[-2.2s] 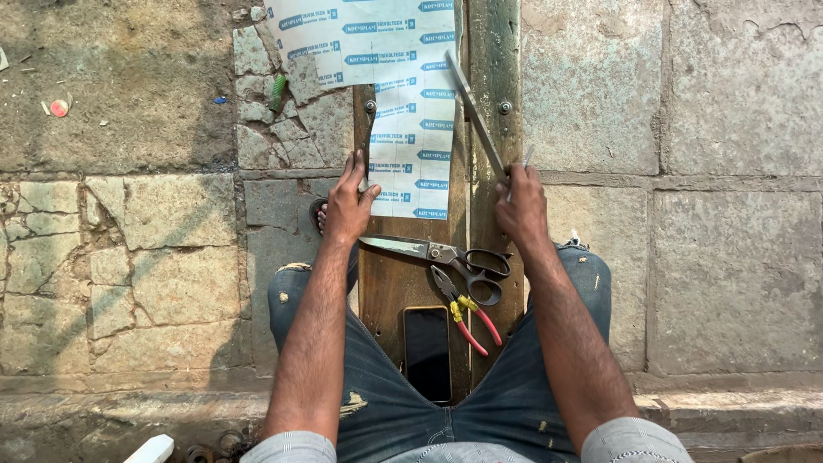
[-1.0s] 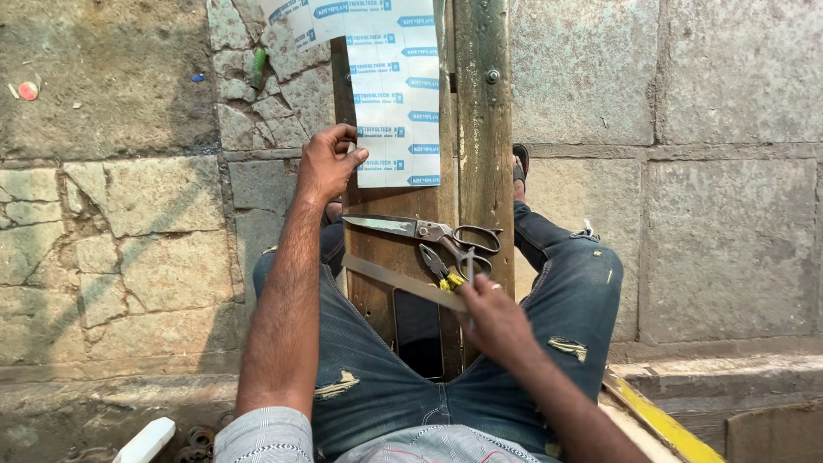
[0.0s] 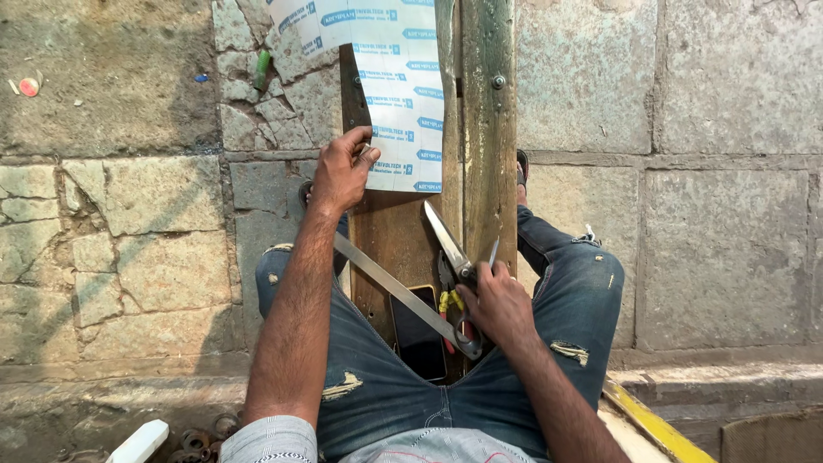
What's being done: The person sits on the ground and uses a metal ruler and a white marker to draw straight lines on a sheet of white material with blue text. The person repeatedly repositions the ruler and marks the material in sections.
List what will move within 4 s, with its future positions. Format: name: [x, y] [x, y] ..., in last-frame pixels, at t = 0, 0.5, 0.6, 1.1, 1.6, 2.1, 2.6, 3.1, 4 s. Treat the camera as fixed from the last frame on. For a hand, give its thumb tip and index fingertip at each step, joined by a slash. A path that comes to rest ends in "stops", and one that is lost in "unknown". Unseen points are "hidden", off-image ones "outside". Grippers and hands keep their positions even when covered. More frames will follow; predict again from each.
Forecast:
white sheet with blue text: [392, 77] [406, 107] [392, 148] [372, 248] [686, 189] [492, 166] [457, 152] [439, 137] [427, 119]
white marker pen: [494, 253] hidden hidden hidden hidden hidden [634, 179] [484, 127] [447, 121]
large metal scissors: [463, 268] [476, 296] stops
left hand: [377, 150]/[373, 131] [361, 183]/[372, 147] [357, 248]/[374, 220] [377, 326]/[389, 303] [457, 211]/[457, 210] [339, 178]/[328, 171] [394, 151]/[363, 124] [390, 138]/[375, 122] [357, 112]/[359, 106]
right hand: [458, 289]/[482, 273] [519, 84]/[467, 92] [461, 47]/[436, 60] outside outside [586, 179]/[607, 167] [607, 152]/[661, 155] [441, 170]/[481, 105] [411, 158]/[428, 106]

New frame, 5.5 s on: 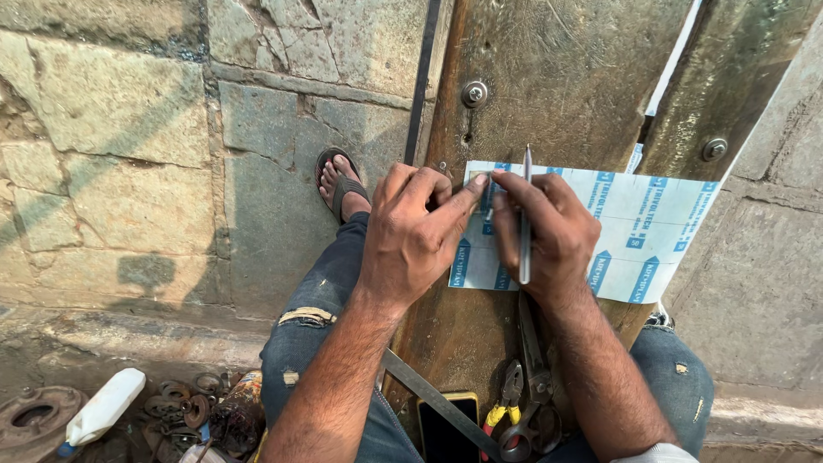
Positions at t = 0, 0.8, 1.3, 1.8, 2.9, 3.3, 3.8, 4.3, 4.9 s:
white marker pen: [526, 216] [514, 211] [513, 210] [564, 225] [514, 215] [515, 215] [517, 214] [544, 243] [529, 230]
left hand: [470, 208]/[482, 183] [448, 206]/[474, 173] [446, 206]/[472, 169] [459, 212]/[471, 171] stops
right hand: [501, 190]/[503, 173] [482, 197]/[491, 163] [483, 196]/[491, 163] [557, 201]/[533, 191] [481, 198]/[487, 164] [484, 197]/[490, 164] [485, 200]/[494, 168] [515, 187]/[518, 181] [493, 187]/[515, 192]

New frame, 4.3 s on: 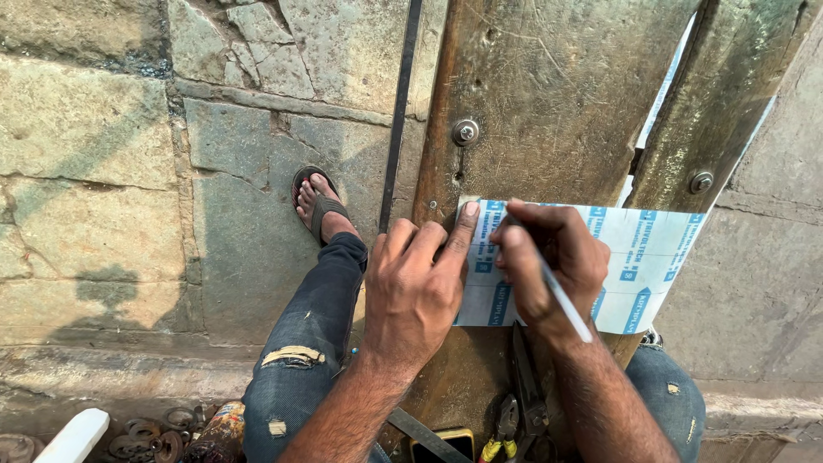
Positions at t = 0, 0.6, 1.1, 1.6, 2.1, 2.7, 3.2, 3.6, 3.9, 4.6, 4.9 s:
white marker pen: [550, 280] [534, 266] [530, 262] [532, 267] [559, 268] [568, 282] [512, 315] [507, 309] [507, 309] [507, 308] [556, 320]
small grey-beige template strip: [468, 205] [469, 202] [469, 202] [469, 202] [469, 205] [463, 263] [468, 289] [462, 275] stops
left hand: [455, 250]/[470, 206] [458, 252]/[473, 203] [455, 251]/[471, 205] [459, 249]/[473, 206] [464, 256]/[470, 214] [462, 293]/[462, 273] [461, 322]/[466, 295] [444, 308]/[464, 280] stops
right hand: [520, 222]/[521, 214] [496, 221]/[519, 225] [491, 223]/[511, 227] [492, 225]/[511, 230] [523, 217]/[535, 232] [529, 242]/[528, 230] [488, 281]/[487, 267] [478, 280]/[477, 264] [475, 276]/[475, 263] [473, 279]/[476, 264] [533, 283]/[524, 272]

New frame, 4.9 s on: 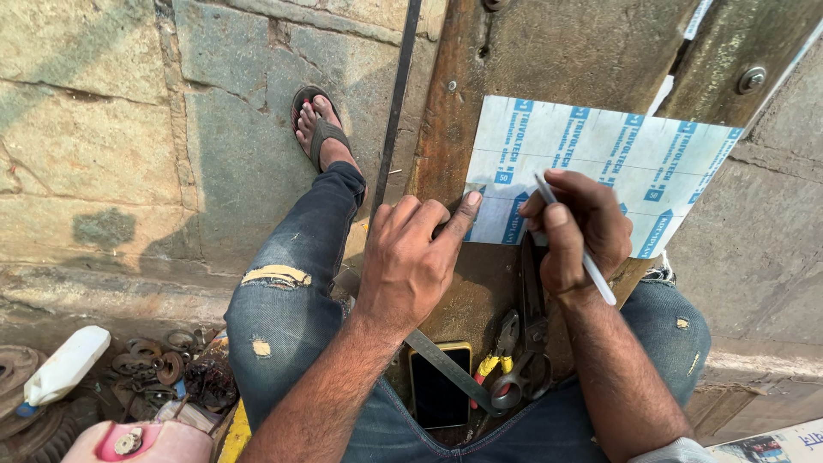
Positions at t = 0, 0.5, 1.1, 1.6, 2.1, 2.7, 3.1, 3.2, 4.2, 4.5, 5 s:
white marker pen: [575, 239] [539, 258] [536, 255] [535, 250] [599, 199] [570, 162] [572, 163] [572, 161] [594, 180] stops
small grey-beige template strip: [473, 193] [476, 191] [475, 192] [474, 192] [474, 196] [528, 104] stops
left hand: [455, 229]/[476, 197] [458, 231]/[479, 198] [461, 231]/[479, 196] [461, 231]/[477, 195] [464, 233]/[476, 200] [507, 149]/[533, 107] stops
right hand: [553, 199]/[543, 189] [501, 216]/[524, 222] [497, 216]/[516, 226] [494, 215]/[513, 226] [570, 152]/[581, 147] [534, 133]/[554, 98] [533, 132]/[557, 97] [532, 132]/[555, 97] [558, 135]/[579, 142] [551, 138]/[573, 148] [550, 139]/[571, 148]

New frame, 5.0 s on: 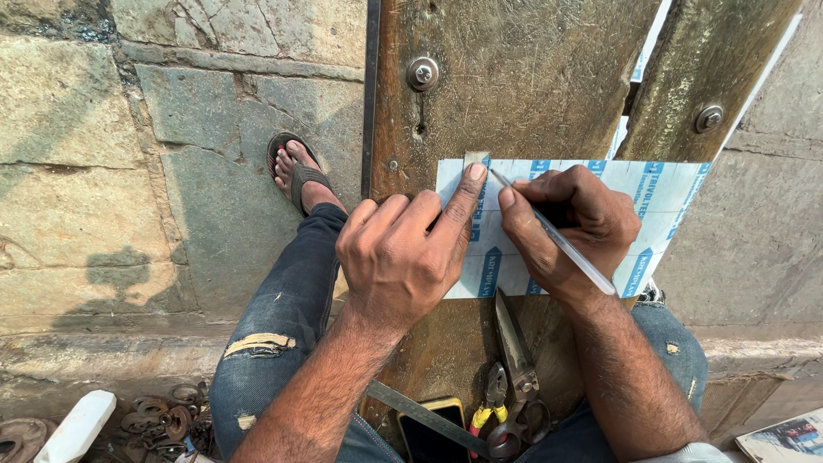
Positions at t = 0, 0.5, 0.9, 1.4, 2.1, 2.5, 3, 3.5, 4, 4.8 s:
white marker pen: [553, 231] [598, 233] [565, 276] [518, 299] [539, 306] [524, 299] [527, 300] [601, 278] [579, 271] hidden
small grey-beige template strip: [476, 161] [479, 149] [459, 253] [458, 243] [456, 245] [457, 244] [457, 243] [458, 249] [459, 255] hidden
left hand: [463, 208]/[480, 166] [460, 198]/[473, 161] [458, 284]/[468, 256] [447, 282]/[460, 252] [444, 285]/[460, 254] [447, 284]/[460, 254] [445, 283]/[461, 251] [452, 286]/[461, 253] [453, 292]/[462, 258] [473, 265]/[482, 235]
right hand: [507, 191]/[531, 197] [554, 190]/[566, 189] [539, 238]/[541, 220] [477, 257]/[497, 259] [489, 259]/[509, 264] [477, 263]/[501, 273] [478, 263]/[500, 274] [555, 226]/[566, 231] [535, 221]/[539, 209] [525, 210]/[567, 161]

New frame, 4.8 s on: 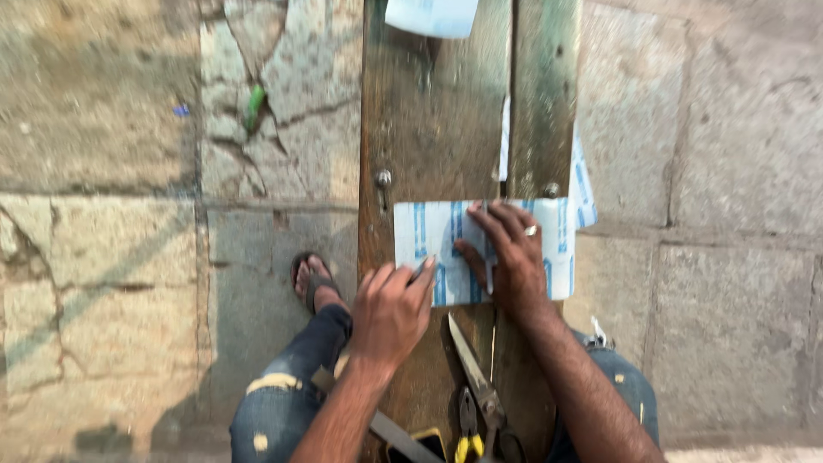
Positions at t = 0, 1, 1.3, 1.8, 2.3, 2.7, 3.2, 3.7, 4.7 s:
white marker pen: hidden [471, 279] [470, 277] [488, 276] [488, 294] [487, 293] [486, 291] [484, 291] [513, 278]
right hand: [458, 245]/[474, 210] [443, 268]/[438, 254] [441, 268]/[438, 253] [451, 261]/[453, 250] [455, 272]/[473, 271] [454, 271]/[472, 270] [451, 268]/[468, 271] [449, 270]/[466, 274] [483, 254]/[495, 259]

